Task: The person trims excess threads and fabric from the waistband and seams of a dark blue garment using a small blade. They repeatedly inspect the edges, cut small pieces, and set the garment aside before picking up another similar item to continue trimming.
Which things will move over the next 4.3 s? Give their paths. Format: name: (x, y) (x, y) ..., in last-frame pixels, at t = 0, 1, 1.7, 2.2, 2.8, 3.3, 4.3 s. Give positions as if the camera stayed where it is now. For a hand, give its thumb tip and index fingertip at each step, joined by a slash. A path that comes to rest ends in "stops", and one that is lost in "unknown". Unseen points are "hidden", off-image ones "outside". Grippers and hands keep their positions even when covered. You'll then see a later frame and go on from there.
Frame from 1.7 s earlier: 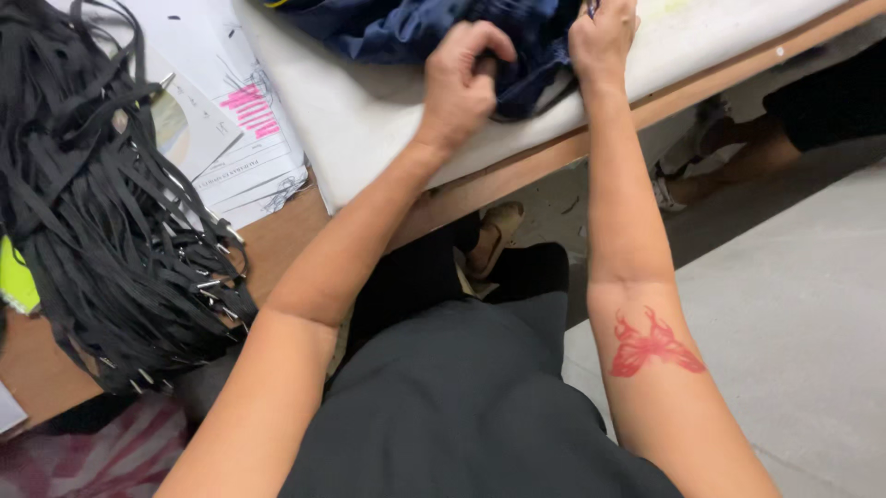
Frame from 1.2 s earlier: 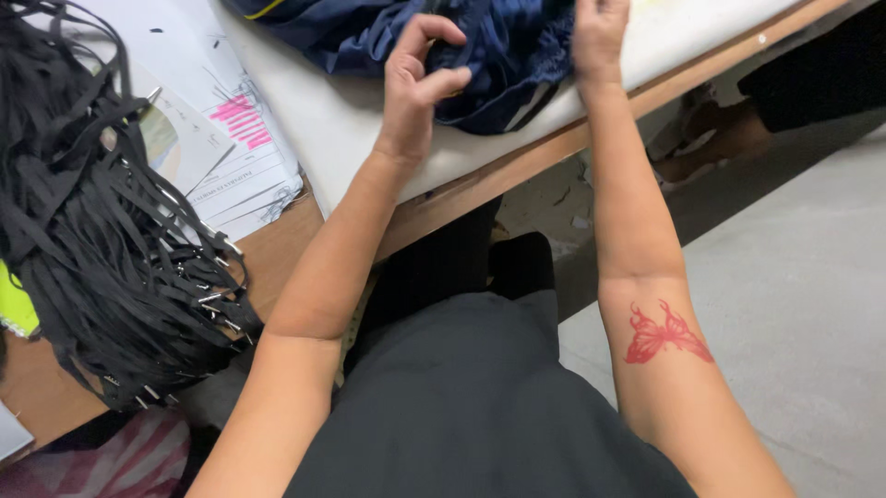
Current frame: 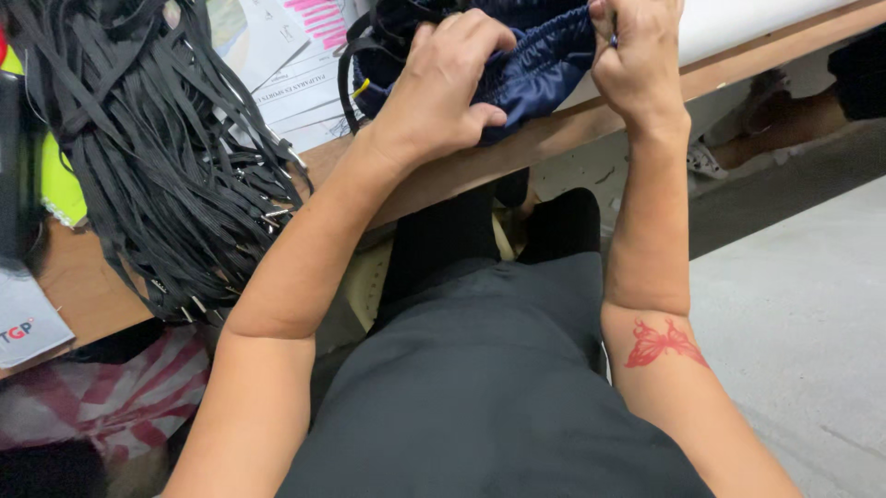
navy track pants with yellow piping: (519, 55) (506, 36) (511, 31) (505, 52) (484, 91) (503, 13) outside
blue-handled thread snips: (609, 30) (569, 74) (586, 52) outside (640, 15) outside (672, 57)
left hand: (503, 112)/(507, 50) (508, 76)/(498, 72) (503, 105)/(499, 98) (385, 74)/(380, 65) (398, 42)/(396, 50) (361, 93)/(385, 96) (390, 29)/(386, 38)
right hand: (603, 10)/(592, 8) (551, 92)/(576, 58) (571, 57)/(592, 55) outside/(652, 15) (610, 8)/(613, 45) (619, 43)/(605, 27) (642, 25)/(643, 40)

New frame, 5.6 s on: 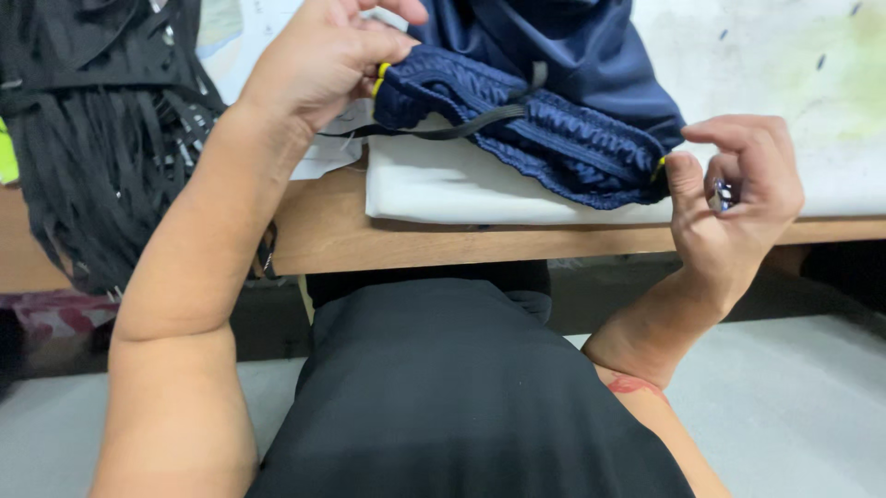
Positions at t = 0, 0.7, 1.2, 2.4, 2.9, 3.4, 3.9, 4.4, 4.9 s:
navy track pants with yellow piping: (533, 90) (517, 44) (517, 45) (514, 70) (529, 85) (513, 70) (504, 44) (508, 64) (517, 71)
blue-handled thread snips: (724, 194) (724, 148) (724, 155) (722, 158) (663, 134) (673, 155) (564, 143) (673, 152) (592, 322)
left hand: (405, 52)/(413, 33) (587, 164)/(631, 114) (575, 158)/(601, 122) (568, 152)/(553, 157) (542, 66)/(558, 86) unknown
right hand: (678, 145)/(696, 144) (679, 121)/(666, 134) (690, 122)/(665, 124) (670, 133)/(686, 113) (628, 148)/(630, 128) (640, 144)/(644, 140) (557, 136)/(553, 103) (603, 131)/(631, 87) (547, 273)/(564, 169)

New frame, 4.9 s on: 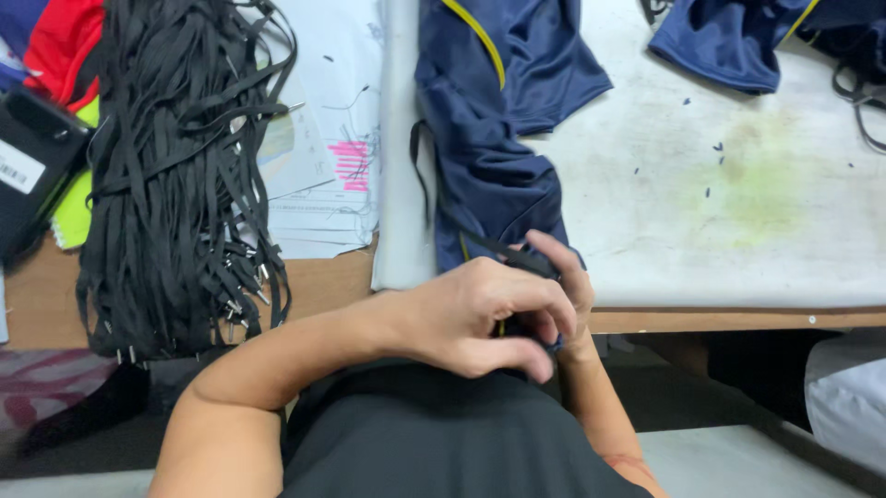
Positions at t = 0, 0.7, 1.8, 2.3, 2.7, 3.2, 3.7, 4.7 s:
navy track pants with yellow piping: (498, 159) (477, 201) (466, 195) (463, 199) (463, 200) (461, 199) (461, 202) (463, 206)
blue-handled thread snips: (556, 339) (637, 241) (635, 69) (674, 58) (598, 90) (636, 108) (608, 106) (619, 99)
left hand: (528, 348)/(539, 326) (427, 187)/(452, 186) (554, 94)/(557, 53) (551, 86)/(549, 90) (543, 80)/(541, 81) (532, 64)/(537, 69) (546, 78)/(544, 85) (564, 110)/(559, 96)
right hand: (521, 298)/(529, 229) (604, 218)/(595, 199) (589, 63)/(588, 68) (630, 42)/(614, 58) (578, 77)/(599, 87) (573, 86)/(602, 73) (565, 77)/(575, 76) (585, 71)/(587, 93)

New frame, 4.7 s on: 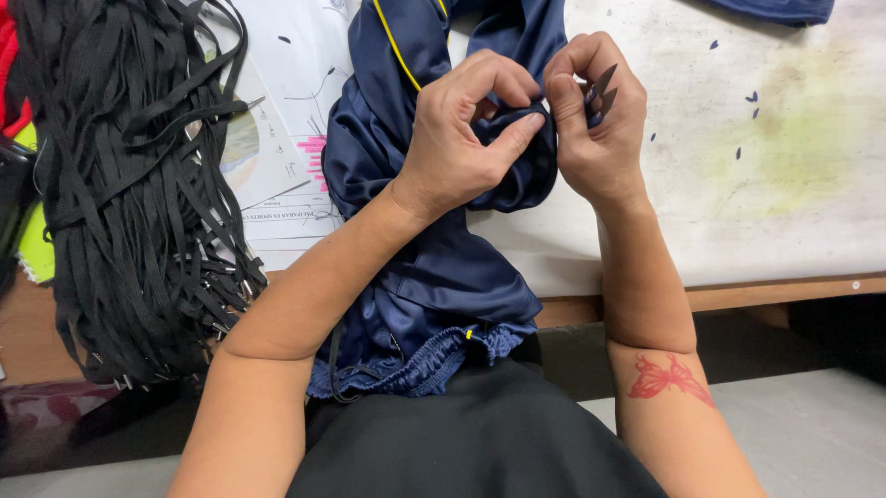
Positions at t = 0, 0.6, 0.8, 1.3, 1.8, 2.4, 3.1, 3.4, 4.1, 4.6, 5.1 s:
navy track pants with yellow piping: (429, 235) (437, 237) (436, 242) (437, 240) (443, 237) (435, 218) (433, 221) (433, 227) stops
blue-handled thread snips: (598, 97) (579, 116) (581, 119) (635, 106) (613, 90) (596, 72) (615, 94) (552, 141) (579, 138) (591, 117) (639, 66)
left hand: (532, 119)/(522, 106) (526, 124)/(548, 90) (527, 128)/(555, 95) (533, 131)/(538, 65) (512, 103)/(506, 57) (517, 97)/(518, 32) (506, 102)/(523, 82) (518, 121)/(540, 91) (525, 124)/(544, 87) (528, 124)/(551, 79) (521, 110)/(547, 53)
right hand: (555, 69)/(562, 93) (580, 103)/(588, 117) (581, 98)/(589, 114) (582, 104)/(585, 98) (587, 63)/(578, 71) (548, 78)/(536, 91) (572, 90)/(577, 70) (555, 116)/(572, 104) (556, 126)/(578, 129) (574, 108)/(577, 113) (595, 52)/(591, 78)

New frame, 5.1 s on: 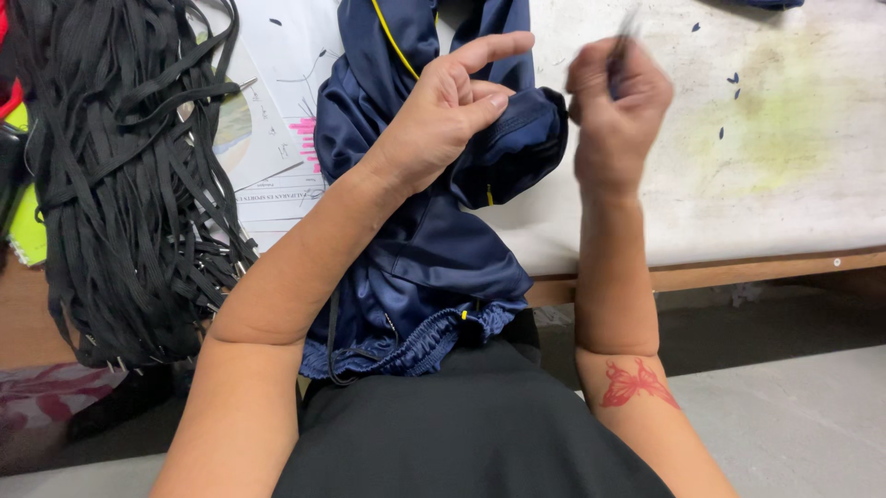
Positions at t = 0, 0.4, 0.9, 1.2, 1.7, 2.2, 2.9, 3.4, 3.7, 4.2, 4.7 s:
blue-handled thread snips: (620, 58) (618, 92) (577, 122) (614, 87) (610, 78) (585, 118) (585, 121) (571, 129) (566, 127) (614, 89) (605, 130)
left hand: (508, 101)/(531, 45) (512, 105)/(540, 40) (525, 115)/(541, 44) (527, 112)/(542, 48) (506, 97)/(526, 74) (520, 115)/(532, 77) (526, 120)/(537, 81) (523, 123)/(541, 83) (528, 121)/(538, 59) (526, 113)/(536, 62) (464, 107)/(500, 48)
right hand: (578, 44)/(575, 70) (583, 72)/(586, 56) (550, 107)/(568, 115) (585, 94)/(592, 92) (604, 83)/(575, 90) (576, 106)/(592, 98) (568, 110)/(578, 119) (560, 114)/(568, 120) (550, 115)/(566, 121) (582, 94)/(591, 90) (584, 132)/(590, 135)

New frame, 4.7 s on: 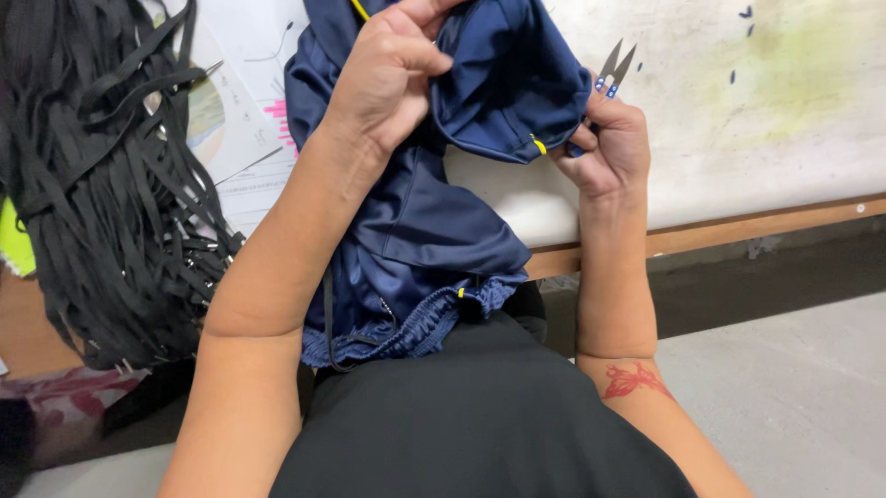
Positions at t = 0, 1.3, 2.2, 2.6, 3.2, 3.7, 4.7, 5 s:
navy track pants with yellow piping: (422, 187) (399, 230) (562, 109) outside outside outside outside outside
blue-handled thread snips: (606, 83) hidden hidden hidden (309, 46) (447, 212) (510, 93) (514, 90)
left hand: (443, 69)/outside (401, 113)/(398, 58) outside outside (241, 48)/outside (258, 49)/(250, 3) (346, 113)/(212, 11) (349, 148)/(232, 10)
right hand: (583, 87)/(590, 90) (664, 44)/(659, 42) (684, 186)/(692, 94) outside (260, 47)/(244, 12) (399, 220)/(390, 205) (474, 95)/(480, 98) (478, 90)/(483, 103)

